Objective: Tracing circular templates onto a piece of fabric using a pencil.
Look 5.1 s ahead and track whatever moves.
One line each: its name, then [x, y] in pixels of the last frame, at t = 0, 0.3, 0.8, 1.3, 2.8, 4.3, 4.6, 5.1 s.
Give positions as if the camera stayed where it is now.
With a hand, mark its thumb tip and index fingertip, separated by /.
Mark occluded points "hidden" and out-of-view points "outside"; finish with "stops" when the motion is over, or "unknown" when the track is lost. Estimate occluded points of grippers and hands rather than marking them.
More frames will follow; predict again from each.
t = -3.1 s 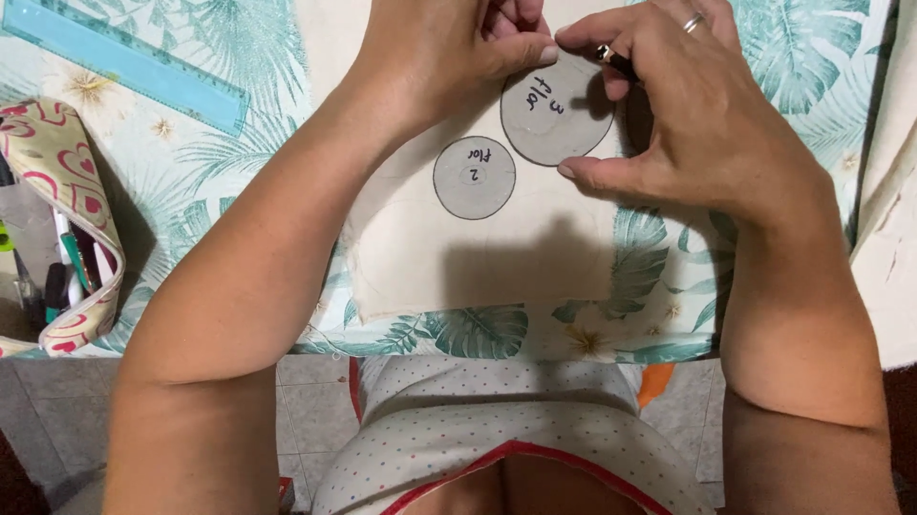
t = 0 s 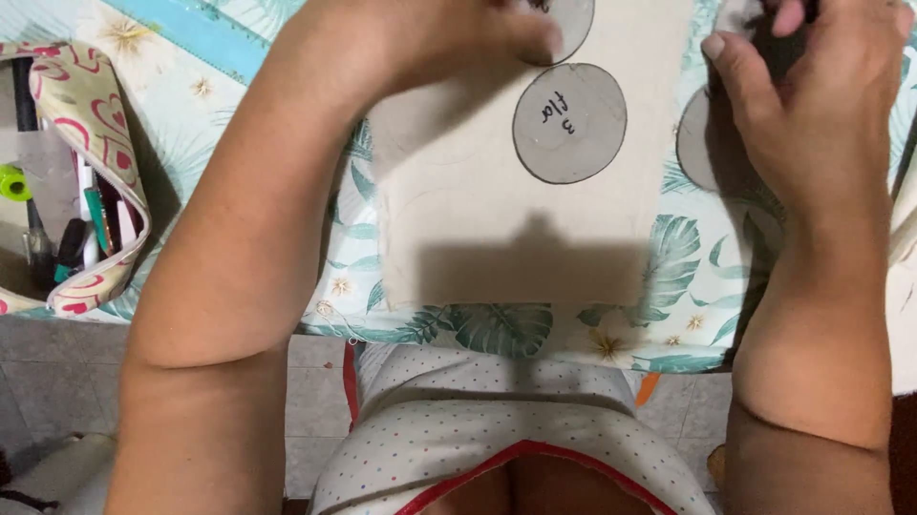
large gray circle template marked 3 flor: [569, 123] [564, 131] [592, 107] [597, 101] [590, 134] [605, 133] stops
small gray circle template marked 1: [739, 20] [766, 49] [501, 208] [507, 194] [515, 192] stops
black pencil: hidden hidden [517, 178] [522, 183] [671, 112] [718, 62] [772, 45] [771, 48]
long cream fabric strip: [516, 179] [516, 179] [516, 179] [516, 179] [516, 179] [516, 179] [516, 179] [497, 167]
left hand: [553, 39]/[503, 45] [499, 182]/[562, 86] [519, 118]/[546, 64] [533, 124]/[552, 66] [540, 127]/[592, 101] [533, 131]/[563, 88] [540, 133]/[566, 84] [541, 129]/[580, 83]
right hand: [726, 37]/[791, 34] [723, 53]/[829, 20] [501, 204]/[526, 202] [502, 170]/[526, 200] [618, 195]/[626, 76] [649, 198]/[697, 51] [731, 68]/[751, 80] [714, 66]/[732, 73]

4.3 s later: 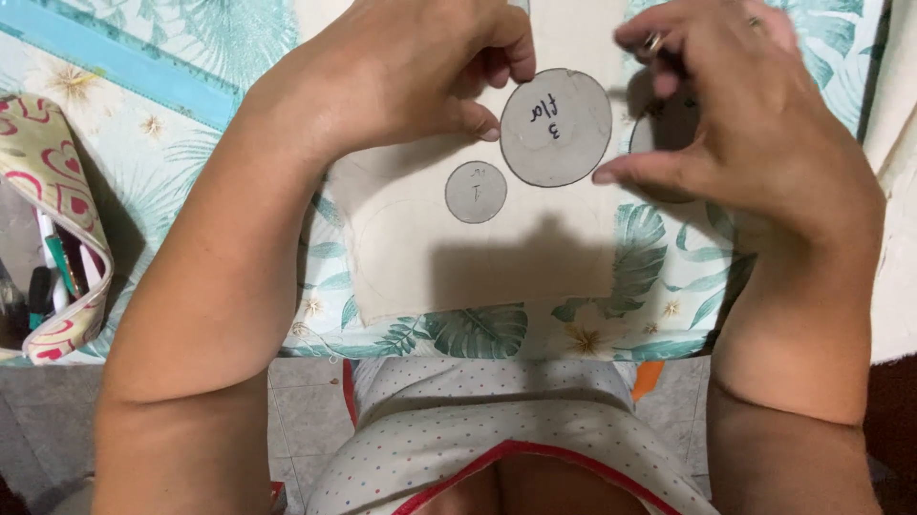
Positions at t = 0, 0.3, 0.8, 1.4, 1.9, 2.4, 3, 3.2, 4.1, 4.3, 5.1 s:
black pencil: [652, 47] [700, 25] [703, 29] [707, 21] [700, 25] [707, 38] [714, 43] [715, 42] [706, 35] [702, 38] [691, 32]
long cream fabric strip: [480, 186] [480, 186] [456, 171] [486, 139] [493, 139] [463, 149] [445, 147] [446, 146] [453, 148] [457, 149] [488, 150]
left hand: [482, 133]/[505, 87] [489, 134]/[508, 84] [490, 130]/[521, 81] outside [332, 55]/[286, 63] [346, 72]/[318, 85] [342, 77]/[313, 86] [341, 79]/[314, 88] [354, 87]/[311, 72] [365, 106]/[310, 141] [340, 126]/[304, 125]
right hand: [604, 188]/[631, 38] [665, 52]/[684, 62] [651, 51]/[668, 57] [632, 65]/[692, 56] [631, 59]/[674, 44] [640, 73]/[685, 60] [655, 73]/[696, 59] [654, 75]/[698, 58] [625, 83]/[686, 65] [627, 87]/[680, 64] [613, 87]/[676, 58]

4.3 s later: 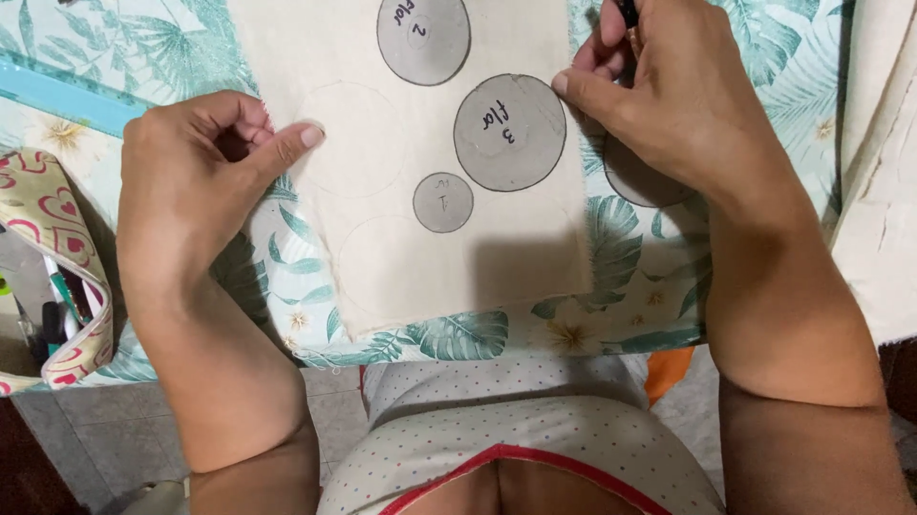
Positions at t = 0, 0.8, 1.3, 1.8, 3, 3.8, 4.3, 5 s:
black pencil: [630, 23] [623, 18] [623, 26] [623, 20] [622, 30] outside [570, 36] [557, 45]
left hand: [314, 127]/[264, 166] [292, 148]/[256, 152] [472, 149]/[484, 116] [481, 179]/[501, 151] [482, 174]/[507, 152] [544, 181]/[525, 187] [557, 192]/[522, 151] [480, 191]/[526, 171]
right hand: [566, 80]/[612, 52] [558, 80]/[611, 46] [557, 88]/[609, 57] [560, 83]/[608, 59] [563, 77]/[608, 60] [566, 1]/[596, 22] [541, 55]/[549, 51] [485, 119]/[529, 91]

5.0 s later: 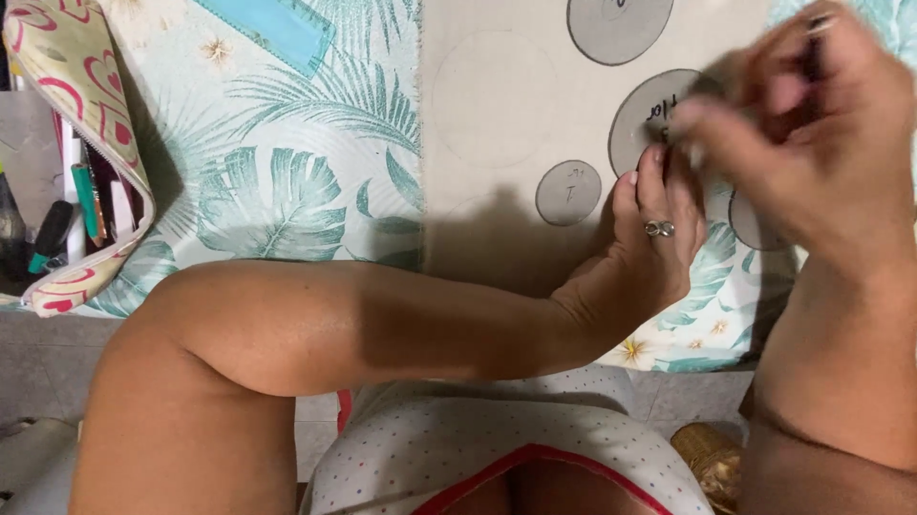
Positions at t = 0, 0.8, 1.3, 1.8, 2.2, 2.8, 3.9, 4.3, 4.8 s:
black pencil: [814, 51] outside [547, 121] outside hidden hidden [577, 66] hidden hidden
left hand: [613, 183]/[672, 174] [597, 194]/[650, 206] [591, 217]/[611, 214] [614, 190]/[689, 171] [641, 195]/[697, 168] [618, 187]/[693, 170] [617, 188]/[665, 172] [609, 192]/[667, 176] [621, 193]/[680, 175]
right hand: [669, 108]/[751, 93] [646, 123]/[727, 71] [572, 202]/[574, 127] [710, 34]/[738, 30] [713, 63]/[751, 44] [681, 79]/[726, 58] [569, 162]/[613, 109] [589, 141]/[627, 107] unknown

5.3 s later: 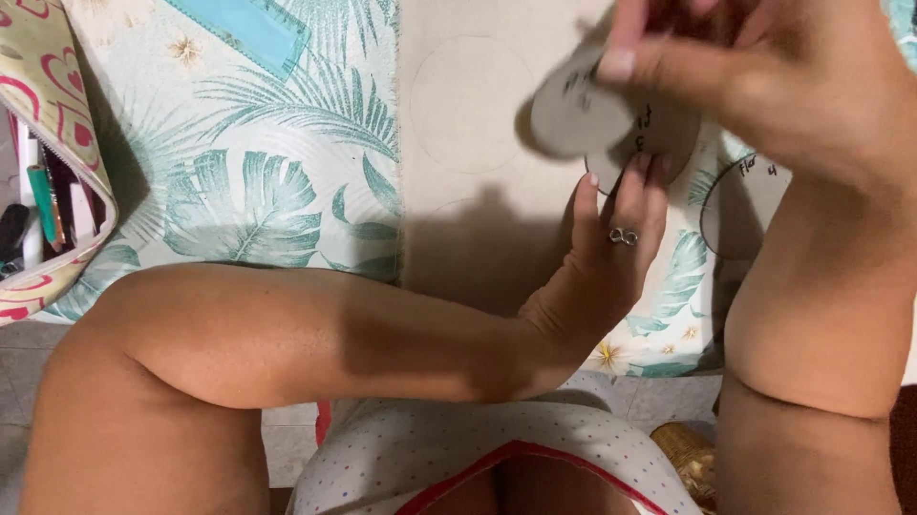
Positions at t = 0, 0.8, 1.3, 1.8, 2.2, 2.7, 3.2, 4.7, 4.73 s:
large gray circle template marked 3 flor: [648, 143] [632, 180] [632, 180] [632, 180] [655, 144] [650, 146] [659, 133] [674, 118] [676, 120]
medium gray circle template marked 2 flor: [580, 110] [550, 180] [553, 182] [574, 182] [577, 170] [589, 172] [595, 173] [623, 191] [624, 191]
black pencil: hidden [569, 55] [566, 53] [563, 53] [726, 109] [713, 118] [737, 95] [758, 104] [761, 102]
left hand: [590, 225]/[657, 185] [596, 250]/[653, 229] [590, 256]/[650, 233] [593, 260]/[602, 206] [525, 203]/[557, 199] [523, 203]/[591, 177] [549, 196]/[576, 179] [564, 189]/[636, 131] [566, 190]/[637, 130]
right hand: [601, 62]/[674, 43] [531, 150]/[602, 105] [541, 149]/[599, 103] [564, 147]/[603, 103] [667, 207]/[721, 119] [673, 199]/[745, 132] [681, 192]/[726, 100] [737, 168]/[734, 38] [739, 171]/[737, 40]

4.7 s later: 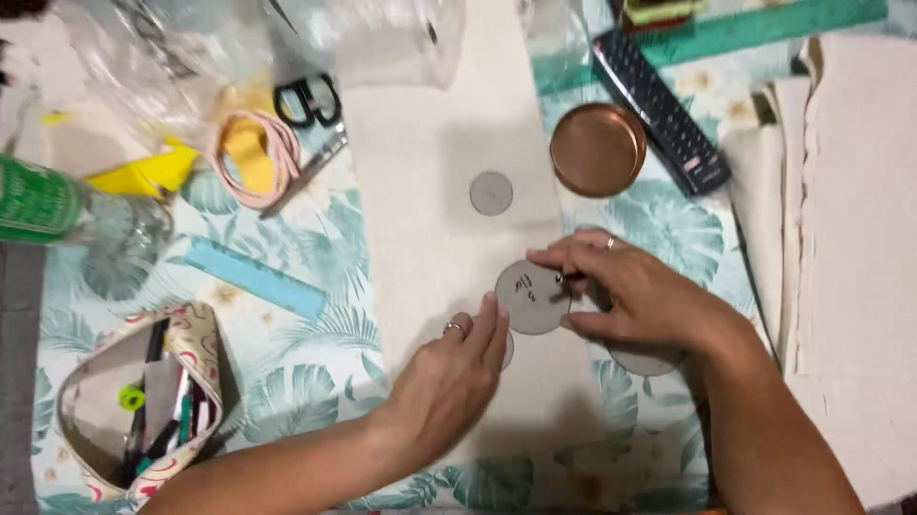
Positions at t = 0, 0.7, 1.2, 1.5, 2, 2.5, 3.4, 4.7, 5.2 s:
medium gray circle template marked 2 flor: [503, 348] [500, 345] hidden hidden hidden hidden [500, 352] [477, 343] [477, 343]
black pencil: [567, 279] [568, 274] [582, 259] [624, 289] [624, 289] [624, 289] [614, 286] [515, 280] [493, 283]
black remote control: [659, 112] [659, 112] [659, 112] [659, 112] [645, 89] [764, 84] [692, 201] stops
left hand: [477, 353]/[503, 309] [484, 359]/[503, 315] [483, 346]/[504, 312] [479, 345]/[501, 313] [483, 349]/[500, 313] [480, 349]/[500, 318] [492, 326]/[507, 319] [542, 337]/[546, 307] [530, 340]/[545, 334]
right hand: [570, 320]/[530, 256] [562, 321]/[533, 263] [559, 279]/[576, 262] [646, 178]/[659, 169] [652, 140]/[660, 97] [741, 129]/[777, 82] [634, 302]/[631, 274] [507, 289]/[507, 287] [485, 295]/[498, 305]

